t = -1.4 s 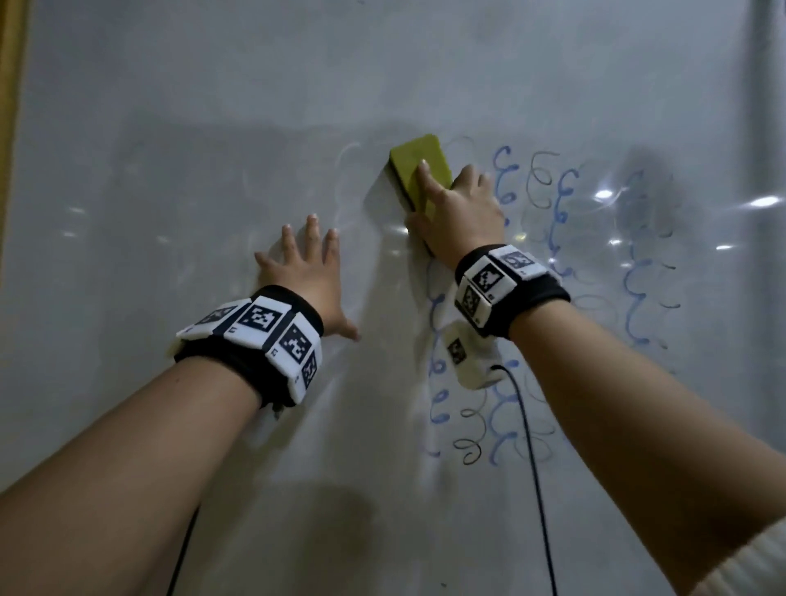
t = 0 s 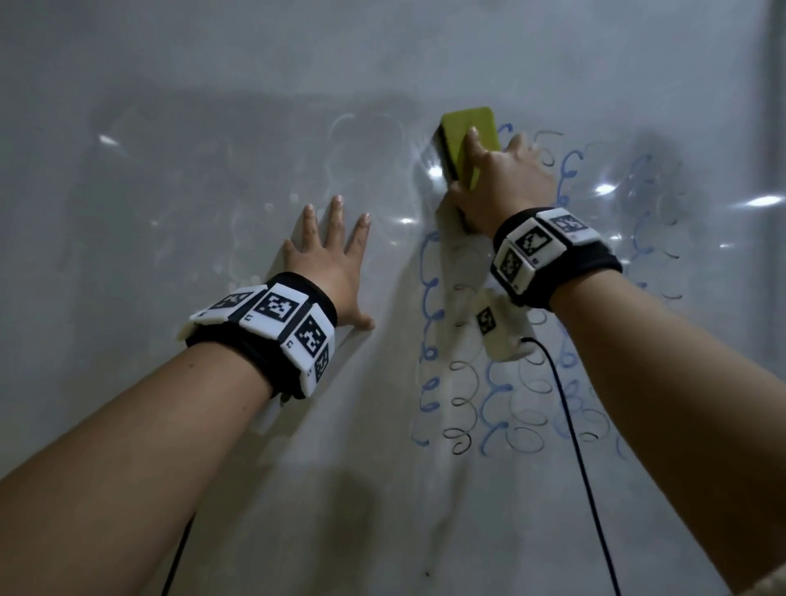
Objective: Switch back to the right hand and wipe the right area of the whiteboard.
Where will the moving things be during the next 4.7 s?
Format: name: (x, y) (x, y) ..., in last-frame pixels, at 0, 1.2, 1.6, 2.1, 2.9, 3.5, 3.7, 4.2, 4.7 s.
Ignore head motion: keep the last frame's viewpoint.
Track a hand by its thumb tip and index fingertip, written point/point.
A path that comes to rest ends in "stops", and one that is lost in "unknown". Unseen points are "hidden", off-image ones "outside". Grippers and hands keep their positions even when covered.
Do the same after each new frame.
yellow whiteboard eraser: (474, 163) (418, 151) (356, 144) (451, 176) (526, 167) (513, 197) (495, 217) (462, 257) (499, 236)
left hand: (375, 324)/(359, 211) (378, 321)/(362, 214) (378, 322)/(363, 216) (377, 320)/(359, 213) (377, 321)/(377, 212) stops
right hand: (456, 185)/(474, 129) (397, 180)/(408, 116) (349, 171)/(345, 113) (443, 200)/(450, 140) (503, 183)/(530, 125) (491, 216)/(514, 156) (477, 243)/(489, 180) (452, 303)/(452, 237) (476, 255)/(501, 194)

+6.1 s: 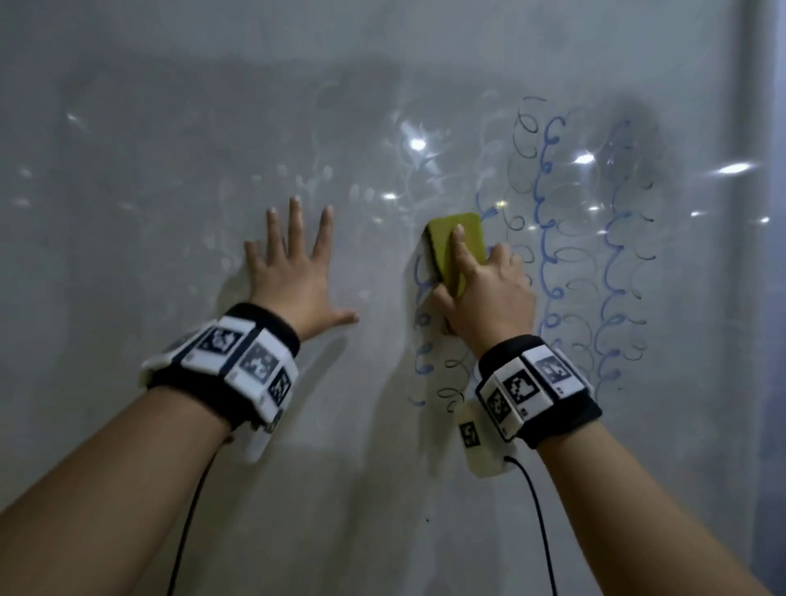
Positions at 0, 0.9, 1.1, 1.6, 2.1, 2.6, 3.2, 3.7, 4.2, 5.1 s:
yellow whiteboard eraser: (459, 267) (460, 298) (457, 304) (433, 329) (448, 358) (441, 366) (434, 430) (455, 455) (480, 417) (471, 360)
left hand: (361, 315)/(324, 209) (387, 360)/(354, 258) (379, 366)/(354, 258) (381, 365)/(354, 258) (380, 366)/(353, 259) (379, 364)/(352, 258) (379, 366)/(354, 260) (379, 366)/(354, 259) (400, 368)/(374, 262) (409, 366)/(380, 261)
right hand: (434, 286)/(455, 222) (435, 327)/(456, 263) (433, 343)/(449, 278) (413, 372)/(429, 304) (431, 409)/(441, 341) (416, 417)/(432, 347) (409, 483)/(428, 402) (434, 508)/(447, 428) (453, 456)/(474, 390) (447, 384)/(467, 323)

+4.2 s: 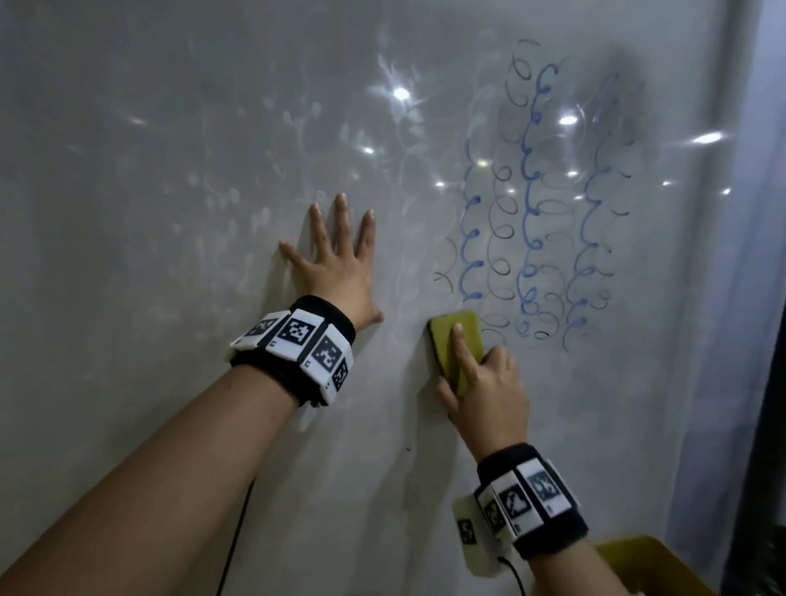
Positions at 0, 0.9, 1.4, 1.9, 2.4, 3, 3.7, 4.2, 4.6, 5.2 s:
yellow whiteboard eraser: (461, 358) (455, 306) (459, 255) (475, 234) (475, 213) (476, 222) (484, 119) (478, 284) (481, 209) (492, 364)
left hand: (388, 312)/(365, 209) (396, 311)/(371, 208) (396, 305)/(372, 206) (405, 301)/(386, 197) (405, 300)/(386, 198) (415, 288)/(391, 188) (416, 279)/(395, 178) (423, 281)/(392, 178) stops
right hand: (435, 392)/(457, 333) (432, 327)/(453, 271) (436, 267)/(461, 209) (453, 244)/(478, 186) (453, 223)/(477, 165) (455, 234)/(480, 176) (462, 128)/(492, 65) (453, 315)/(472, 256) (461, 221)/(485, 158) (466, 390)/(487, 339)

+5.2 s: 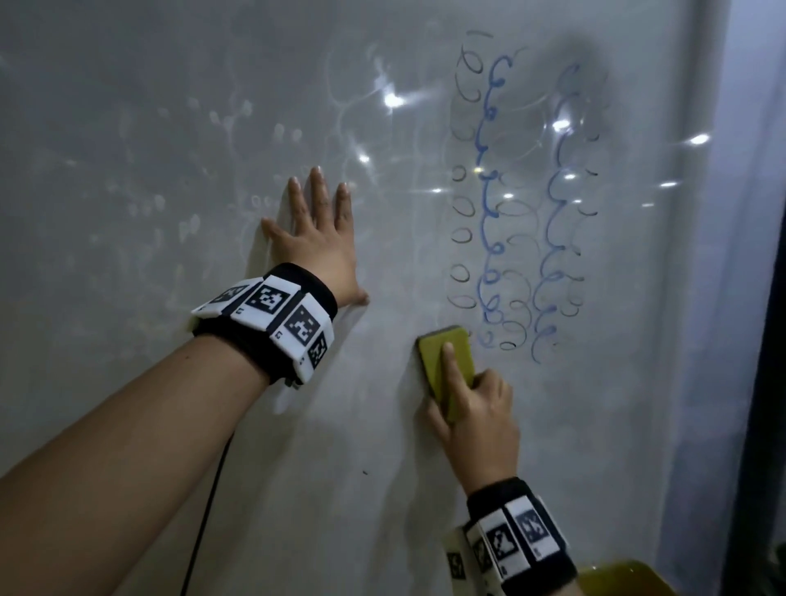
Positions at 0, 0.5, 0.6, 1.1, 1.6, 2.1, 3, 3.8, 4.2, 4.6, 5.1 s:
yellow whiteboard eraser: (451, 377) (443, 379) (464, 371) (445, 397) (430, 405) (477, 391) (523, 396) (530, 374) (573, 380) (471, 382) (554, 403)
left hand: (373, 296)/(335, 182) (371, 296)/(336, 182) (371, 297)/(335, 181) (382, 302)/(356, 184) (393, 316)/(384, 201) stops
right hand: (424, 406)/(446, 350) (413, 409)/(439, 349) (436, 402)/(459, 344) (423, 434)/(445, 367) (401, 438)/(429, 374) (451, 416)/(477, 356) (501, 394)/(543, 352) (512, 365)/(560, 337) (556, 371)/(603, 343) (448, 395)/(475, 340) (535, 395)/(582, 363)

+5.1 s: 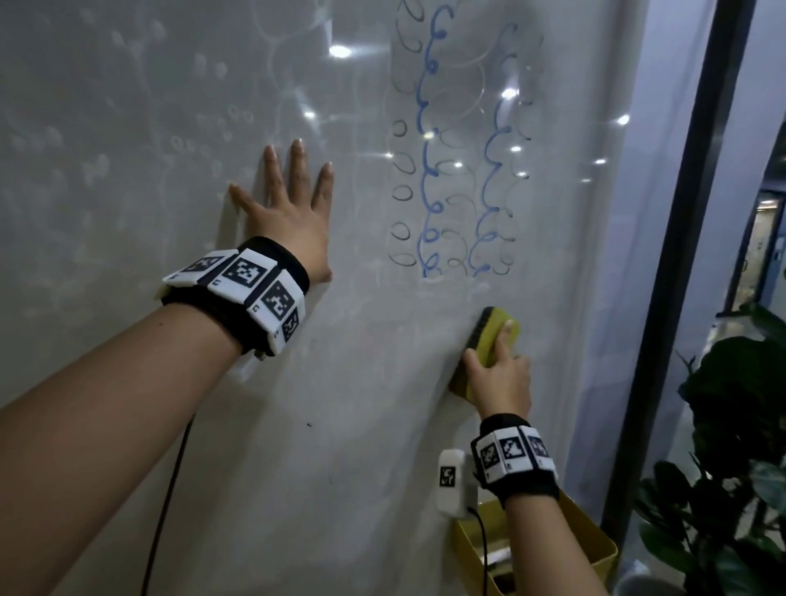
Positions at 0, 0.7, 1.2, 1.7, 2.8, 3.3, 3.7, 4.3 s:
yellow whiteboard eraser: (484, 353) (440, 320) (383, 322) (408, 287) (409, 264) (414, 207) (411, 212) (416, 114)
left hand: (336, 272)/(320, 157) (331, 268)/(320, 158) (326, 259)/(321, 159) (327, 258)/(320, 158) (357, 246)/(336, 138) (375, 239)/(343, 135) (370, 222)/(349, 123) (367, 215)/(359, 98)
right hand: (468, 346)/(508, 317) (420, 322)/(457, 277) (361, 338)/(383, 284) (386, 297)/(413, 241) (387, 270)/(411, 209) (392, 209)/(415, 141) (385, 215)/(410, 147) (394, 113)/(424, 41)

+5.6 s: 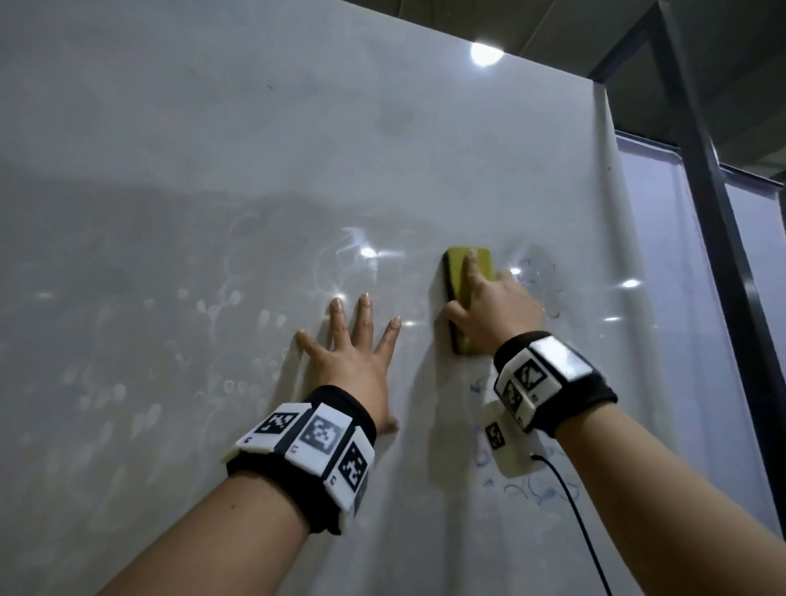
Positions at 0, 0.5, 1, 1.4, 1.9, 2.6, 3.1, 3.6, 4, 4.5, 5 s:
yellow whiteboard eraser: (470, 296) (480, 319) (519, 296) (512, 294) (512, 282) (580, 301) (552, 319) (544, 343) (538, 345) (557, 360) (557, 355)
left hand: (401, 416)/(394, 310) (432, 421)/(429, 315) stops
right hand: (451, 301)/(475, 249) (464, 327)/(477, 272) (507, 304)/(518, 259) (495, 302)/(509, 256) (499, 290)/(511, 245) (566, 303)/(581, 264) (543, 328)/(548, 282) (532, 352)/(537, 303) (526, 354)/(533, 305) (540, 364)/(552, 316) (545, 361)/(555, 313)

